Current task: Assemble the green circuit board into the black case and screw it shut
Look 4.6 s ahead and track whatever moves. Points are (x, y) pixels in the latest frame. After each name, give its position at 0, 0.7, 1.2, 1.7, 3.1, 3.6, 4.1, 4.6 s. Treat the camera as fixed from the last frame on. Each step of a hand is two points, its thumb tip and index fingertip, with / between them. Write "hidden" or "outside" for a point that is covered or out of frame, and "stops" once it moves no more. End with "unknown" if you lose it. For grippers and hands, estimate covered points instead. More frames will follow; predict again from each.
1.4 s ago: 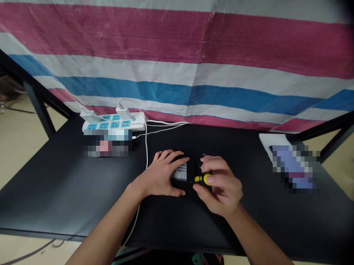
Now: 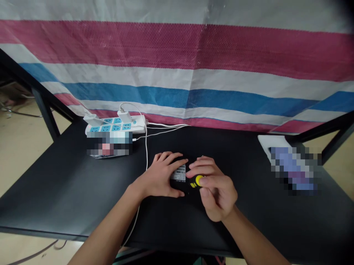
yellow and black screwdriver: (197, 181) (195, 179) (195, 181) (222, 156) (208, 164) (201, 168) (209, 162) (229, 162)
left hand: (182, 197)/(188, 162) (182, 197)/(188, 162) (181, 196)/(188, 162) (188, 199)/(189, 160) (186, 192)/(186, 160) (184, 192)/(186, 161) (186, 188)/(188, 162) (181, 169)/(178, 156)
right hand: (200, 189)/(199, 186) (190, 185)/(196, 186) (193, 187)/(193, 187) (212, 155)/(208, 150) (197, 159)/(193, 159) (192, 163)/(189, 165) (200, 163)/(197, 153) (218, 165)/(232, 154)

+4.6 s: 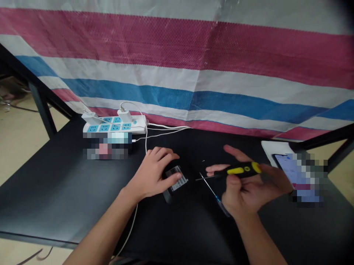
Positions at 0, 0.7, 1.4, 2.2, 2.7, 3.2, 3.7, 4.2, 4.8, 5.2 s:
black case with white label: (175, 180) (178, 179) (178, 179) (178, 179) (179, 178) (178, 179) (178, 178) (177, 179) (178, 178) (181, 173)
yellow and black screwdriver: (235, 171) (213, 174) (205, 176) (208, 177) (210, 180) (214, 180) (211, 179) (210, 181) (209, 178) (212, 179)
left hand: (182, 174)/(179, 160) (190, 201)/(184, 166) (186, 198)/(185, 165) (185, 197)/(185, 165) (185, 197)/(185, 165) (185, 198)/(185, 166) (185, 197)/(185, 165) (185, 197)/(185, 165) (184, 196)/(185, 164) (178, 191)/(186, 166)
right hand: (223, 173)/(240, 162) (206, 181)/(225, 174) (209, 186)/(211, 176) (213, 182)/(212, 176) (212, 192)/(215, 182) (207, 186)/(217, 179) (214, 187)/(218, 179) (215, 189)/(217, 182) (218, 186)/(219, 182) (215, 187)/(218, 181)

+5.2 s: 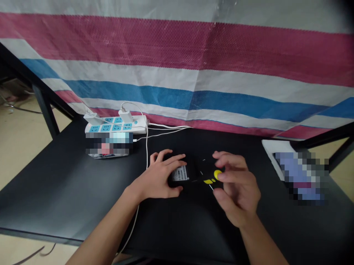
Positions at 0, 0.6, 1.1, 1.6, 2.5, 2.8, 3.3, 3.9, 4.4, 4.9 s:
yellow and black screwdriver: (212, 177) (209, 179) (207, 176) (206, 175) (204, 175) (208, 176) (207, 175) (207, 177) (204, 175) (204, 174)
right hand: (215, 185)/(218, 179) (218, 187)/(218, 183) (215, 186)/(214, 182) (214, 185)/(210, 179) (211, 184)/(210, 179) (213, 185)/(212, 178) (203, 181)/(212, 178) (209, 184)/(211, 179) (201, 181)/(206, 178) (195, 175)/(204, 176)

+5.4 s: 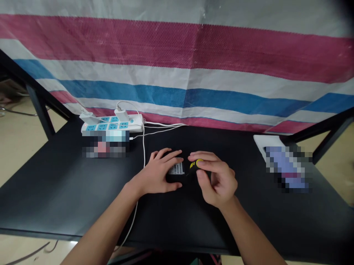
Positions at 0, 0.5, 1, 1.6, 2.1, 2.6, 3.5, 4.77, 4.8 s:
black case with white label: (178, 169) (176, 167) (176, 160) (175, 160) (175, 183) (176, 187) (177, 177) stops
yellow and black screwdriver: (195, 165) (222, 156) (205, 156) (211, 160) (207, 168) (204, 177) (204, 180) (195, 191) (196, 191)
left hand: (178, 187)/(184, 161) (174, 183)/(183, 161) (180, 168)/(177, 153) (177, 167)/(175, 150) (179, 195)/(186, 167) (175, 174)/(182, 164) (182, 182)/(183, 166) (178, 170)/(181, 167) (178, 170)/(181, 167)
right hand: (197, 173)/(197, 167) (224, 154)/(229, 153) (200, 156)/(196, 155) (205, 155)/(200, 154) (198, 164)/(192, 164) (193, 174)/(191, 176) (195, 175)/(188, 176) (194, 185)/(181, 184) (194, 185)/(181, 183)

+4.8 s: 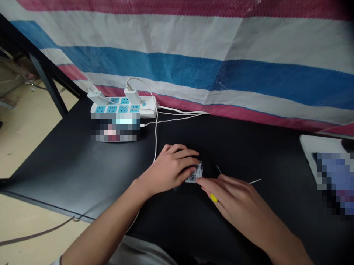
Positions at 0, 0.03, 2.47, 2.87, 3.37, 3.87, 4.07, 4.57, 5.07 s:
yellow and black screwdriver: (216, 198) (216, 198) hidden (234, 191) (235, 196) (232, 200) (233, 198) (236, 201) (236, 203)
left hand: (195, 168)/(199, 165) (195, 168)/(199, 165) (191, 195)/(202, 163) stops

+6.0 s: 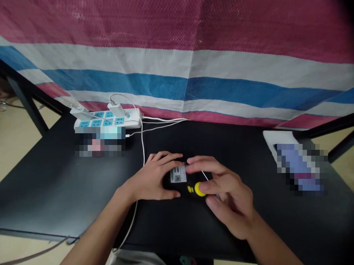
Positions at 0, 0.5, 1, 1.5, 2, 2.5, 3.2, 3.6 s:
yellow and black screwdriver: (196, 188) (200, 187) (202, 187) (201, 183) (195, 191) (199, 183) (200, 186) (199, 191)
right hand: (202, 203)/(200, 194) (204, 199)/(208, 198) (198, 197)/(206, 192) (197, 192)/(204, 189) (204, 197)/(199, 198) (195, 191)/(201, 186) (199, 195)/(206, 195) (205, 200)/(205, 201)

